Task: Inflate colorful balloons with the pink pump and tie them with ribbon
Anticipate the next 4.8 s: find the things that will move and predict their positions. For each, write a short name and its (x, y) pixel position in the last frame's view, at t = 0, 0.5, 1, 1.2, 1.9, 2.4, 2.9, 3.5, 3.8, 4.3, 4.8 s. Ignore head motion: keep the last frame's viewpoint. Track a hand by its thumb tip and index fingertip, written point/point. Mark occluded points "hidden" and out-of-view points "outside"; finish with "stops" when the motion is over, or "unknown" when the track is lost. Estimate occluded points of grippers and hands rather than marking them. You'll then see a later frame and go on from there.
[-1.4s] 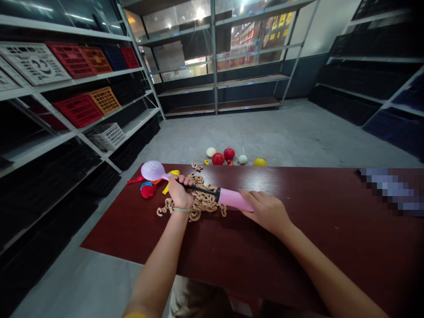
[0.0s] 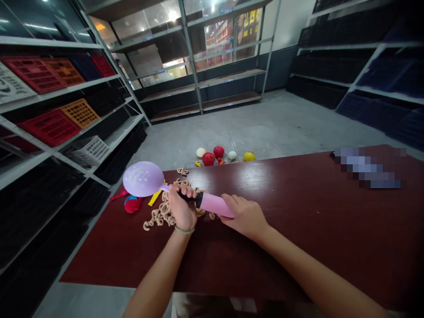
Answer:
light purple balloon: (143, 179) (129, 197) (146, 187) (118, 189) (132, 179) (140, 179) (116, 191) (135, 181) (110, 203) (129, 183) (133, 186)
pink hand pump: (209, 202) (218, 193) (205, 201) (218, 197) (210, 199) (215, 198) (216, 197) (209, 199) (216, 196) (211, 199) (208, 203)
left hand: (174, 182)/(178, 190) (150, 183)/(152, 192) (169, 181)/(174, 190) (152, 183)/(153, 190) (166, 179)/(169, 187) (172, 181)/(178, 188) (151, 183)/(153, 188) (166, 182)/(173, 187) (145, 186)/(150, 190) (167, 184)/(175, 190) (170, 185)/(176, 190)
right hand: (222, 212)/(222, 197) (235, 199)/(232, 185) (221, 209)/(219, 193) (234, 202)/(229, 187) (225, 207)/(223, 191) (228, 206)/(227, 191) (232, 204)/(229, 188) (225, 206)/(223, 191) (233, 199)/(230, 187) (226, 205)/(225, 191) (221, 210)/(221, 195)

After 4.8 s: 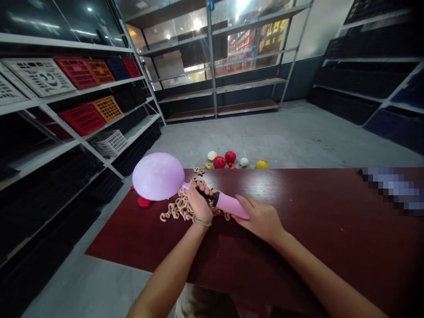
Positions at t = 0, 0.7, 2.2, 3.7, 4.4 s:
light purple balloon: (158, 177) (142, 185) (140, 196) (136, 210) (136, 209)
left hand: (191, 180)/(196, 186) (179, 180)/(183, 186) (175, 177)/(178, 182) (168, 177)/(172, 183) (171, 175)/(175, 182)
right hand: (237, 212)/(237, 197) (241, 209)/(239, 193) (244, 208)/(245, 194) stops

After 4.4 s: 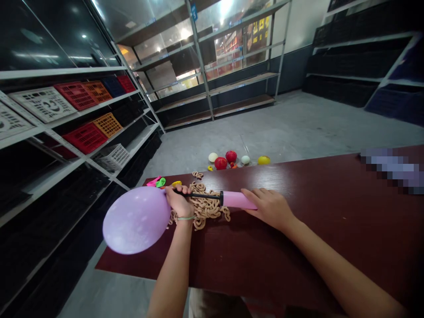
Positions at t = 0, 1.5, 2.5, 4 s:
light purple balloon: (136, 220) (134, 224) (136, 187) (136, 196)
left hand: (168, 183)/(173, 189) (171, 183)/(176, 188) (181, 185)/(188, 191) (174, 184)/(177, 190)

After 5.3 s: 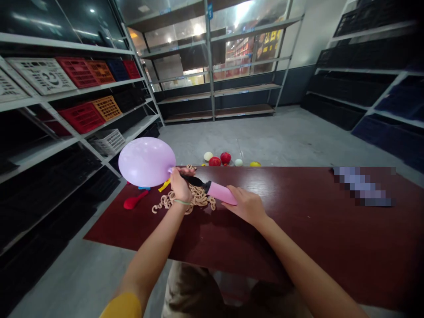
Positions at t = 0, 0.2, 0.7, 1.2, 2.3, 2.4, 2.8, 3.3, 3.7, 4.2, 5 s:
light purple balloon: (147, 162) (136, 163) (130, 159) (159, 147) (214, 161) (213, 161) (215, 156) (220, 153) (219, 152) (216, 159) (220, 161)
left hand: (173, 166)/(179, 171) (161, 162)/(167, 168) (173, 166)/(177, 173) (182, 171)/(184, 180) (202, 183)/(202, 188) (202, 183)/(201, 189) (197, 176)/(196, 187) (198, 178)/(200, 179) stops
right hand: (225, 200)/(228, 189) (230, 198)/(233, 184) (228, 200)/(228, 187) (228, 198)/(227, 184) (206, 184)/(194, 173) (203, 183)/(195, 173) (205, 174)/(197, 171) (210, 173)/(197, 171) (208, 174)/(196, 170) (215, 199)/(213, 198) (210, 206)/(210, 206)

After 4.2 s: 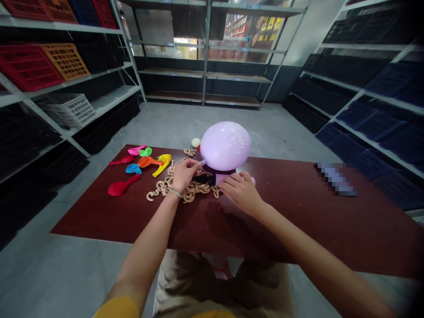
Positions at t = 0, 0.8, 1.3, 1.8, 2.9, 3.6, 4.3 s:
light purple balloon: (226, 146) (230, 148) (230, 150) (229, 149) (209, 143) (197, 141) (211, 147)
beige hook-shaped clip: (215, 192) (216, 193) (221, 163) (198, 149) (199, 153) (198, 154) (214, 160)
left hand: (202, 163)/(201, 166) (204, 164)/(202, 166) (205, 164)/(203, 166) (200, 163)/(201, 164) (195, 157)/(194, 158) (191, 155)/(190, 157) (204, 168)/(209, 157)
right hand: (223, 188)/(220, 186) (218, 194)/(216, 194) (225, 159)/(220, 162) (199, 147)/(199, 153) (201, 153)/(199, 153) (202, 160)/(202, 160) (219, 163)/(220, 163)

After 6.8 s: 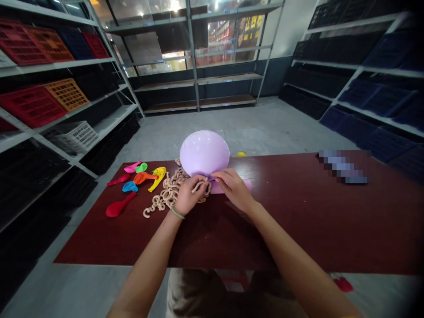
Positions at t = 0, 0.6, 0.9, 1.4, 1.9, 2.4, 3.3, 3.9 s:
light purple balloon: (205, 154) (208, 153) (207, 155) (190, 157) (205, 155) (201, 155) (211, 154) (210, 154)
right hand: (217, 179)/(211, 178) (217, 186)/(214, 187) (215, 185)/(213, 186) (214, 186)/(212, 188) (217, 182)/(214, 182) (214, 186)/(212, 187) (218, 182)/(217, 177) (219, 181)/(219, 183)

